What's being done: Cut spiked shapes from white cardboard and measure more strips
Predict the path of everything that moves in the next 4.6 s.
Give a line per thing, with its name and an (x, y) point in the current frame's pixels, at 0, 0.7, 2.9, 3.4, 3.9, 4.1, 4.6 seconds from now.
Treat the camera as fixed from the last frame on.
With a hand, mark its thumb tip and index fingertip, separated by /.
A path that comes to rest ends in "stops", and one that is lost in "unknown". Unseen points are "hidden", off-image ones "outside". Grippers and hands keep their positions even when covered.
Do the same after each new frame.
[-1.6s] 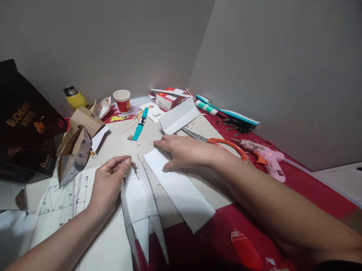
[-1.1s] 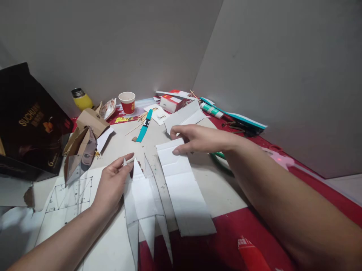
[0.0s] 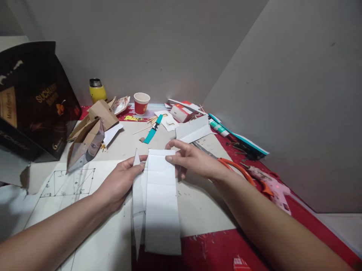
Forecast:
spiked white cardboard cutout: (141, 203) (149, 198) (169, 194) stops
rectangular white cardboard strip: (162, 197) (192, 190) (197, 201) stops
folded brown cardboard piece: (103, 114) (103, 114) (106, 110) (88, 102) (106, 96) (106, 99) (109, 110)
left hand: (152, 165)/(155, 157) (148, 170)/(146, 162) (102, 107)/(102, 103) (85, 99)/(83, 96) (106, 105)/(104, 97) (117, 111)/(116, 104) (118, 112)/(117, 106)
right hand: (165, 157)/(167, 153) (173, 152)/(171, 150) (167, 152)/(167, 156) stops

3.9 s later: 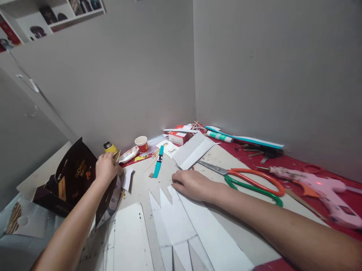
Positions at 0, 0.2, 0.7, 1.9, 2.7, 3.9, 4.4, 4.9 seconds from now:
scribbled leaf-shaped paper template: (129, 154) (129, 154) (130, 152) (166, 174) (165, 212) (160, 213) (161, 210) (144, 194)
folded brown cardboard piece: (115, 160) (116, 162) (117, 169) stops
left hand: (120, 160)/(117, 155) (128, 160)/(127, 155) (130, 160)/(129, 155) (179, 200)/(177, 199) (159, 189)/(162, 194) (147, 186)/(151, 199) (147, 186)/(153, 191) (135, 176)/(135, 173)
right hand: (174, 184)/(177, 187) (174, 184)/(177, 187) (174, 184)/(176, 187) (169, 175)/(172, 180) (163, 187)/(172, 194) (161, 200)/(171, 204) (163, 200)/(171, 205) (160, 184)/(166, 197)

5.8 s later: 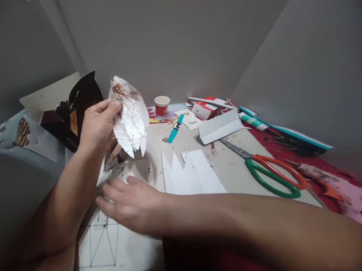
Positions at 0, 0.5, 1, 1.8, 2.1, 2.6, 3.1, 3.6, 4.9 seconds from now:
scribbled leaf-shaped paper template: (130, 116) (121, 112) (143, 139) (172, 174) (165, 165) (149, 152) (152, 158) (158, 167) (162, 174)
clear plastic ruler: (103, 211) (111, 180) (248, 163) (236, 169) (234, 173) (334, 134) (256, 154) (251, 151) (240, 167)
left hand: (122, 103)/(125, 101) (113, 98)/(115, 94) unknown
right hand: (112, 209)/(107, 208) (112, 223)/(115, 228) (243, 178)/(235, 179) (222, 151)/(205, 163) (229, 144)/(212, 155) (297, 137)/(289, 135) (275, 183)/(254, 149) (242, 159)/(236, 139) (222, 161)/(223, 163)

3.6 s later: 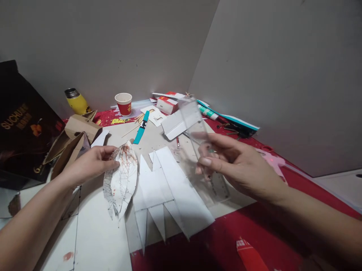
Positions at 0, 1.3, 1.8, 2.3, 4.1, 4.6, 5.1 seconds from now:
spiked white cardboard cutout: (153, 190) (153, 190) (149, 190) (128, 191) (129, 189) (130, 192) (131, 195)
scribbled leaf-shaped paper template: (121, 181) (127, 188) (120, 181) (108, 178) (103, 174) stops
clear plastic ruler: (204, 151) (199, 165) (196, 166) (191, 163) (190, 179) (175, 175) (160, 182)
left hand: (124, 165)/(128, 157) (132, 168)/(134, 164) (132, 164)/(128, 162) (115, 158)/(115, 152) unknown
right hand: (199, 159)/(192, 137) (185, 159)/(186, 160) (182, 163)/(185, 165) (189, 165)/(186, 168) (197, 184)/(181, 172) (188, 179)/(171, 164) (177, 188)/(160, 173)

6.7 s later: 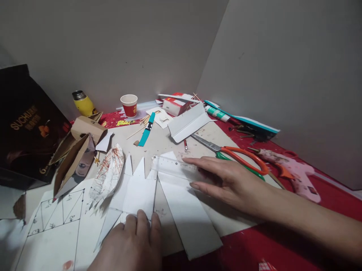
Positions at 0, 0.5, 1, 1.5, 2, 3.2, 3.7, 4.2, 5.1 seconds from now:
spiked white cardboard cutout: hidden (148, 202) (147, 198) (149, 211) (149, 211) (149, 211) (149, 211) (149, 211) (114, 197)
clear plastic ruler: (187, 172) (179, 179) (217, 122) (157, 186) (110, 209) (160, 208) (165, 206) (173, 189) (199, 176)
right hand: (194, 181)/(181, 161) (195, 188)/(179, 172) (200, 137)/(195, 134) (154, 212)/(148, 210) (117, 235)/(108, 213) (169, 221)/(159, 191) (178, 215)/(165, 193) (187, 202)/(172, 179) (202, 181)/(186, 164)

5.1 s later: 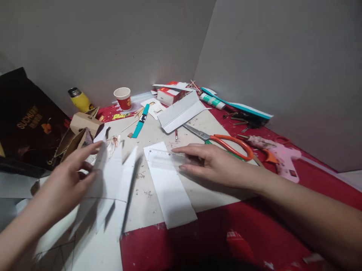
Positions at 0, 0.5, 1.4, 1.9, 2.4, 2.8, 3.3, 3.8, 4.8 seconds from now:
spiked white cardboard cutout: (110, 182) (104, 190) stops
clear plastic ruler: (181, 163) (179, 173) (176, 169) (178, 174) (179, 174) (178, 173) (180, 174) (180, 173) (176, 173)
left hand: (99, 169)/(102, 146) (173, 224)/(177, 187) (172, 226)/(178, 189) (174, 222)/(177, 194) (174, 222)/(177, 194) (172, 218)/(176, 194) (174, 222)/(177, 195) (176, 223)/(178, 194) (185, 230)/(180, 194)
right hand: (182, 166)/(171, 153) (184, 173)/(171, 164) (185, 170)/(174, 162) (189, 174)/(179, 169) (191, 175)/(182, 172) (189, 175)/(183, 171) (189, 175)/(187, 173) (189, 174)/(187, 172) unknown

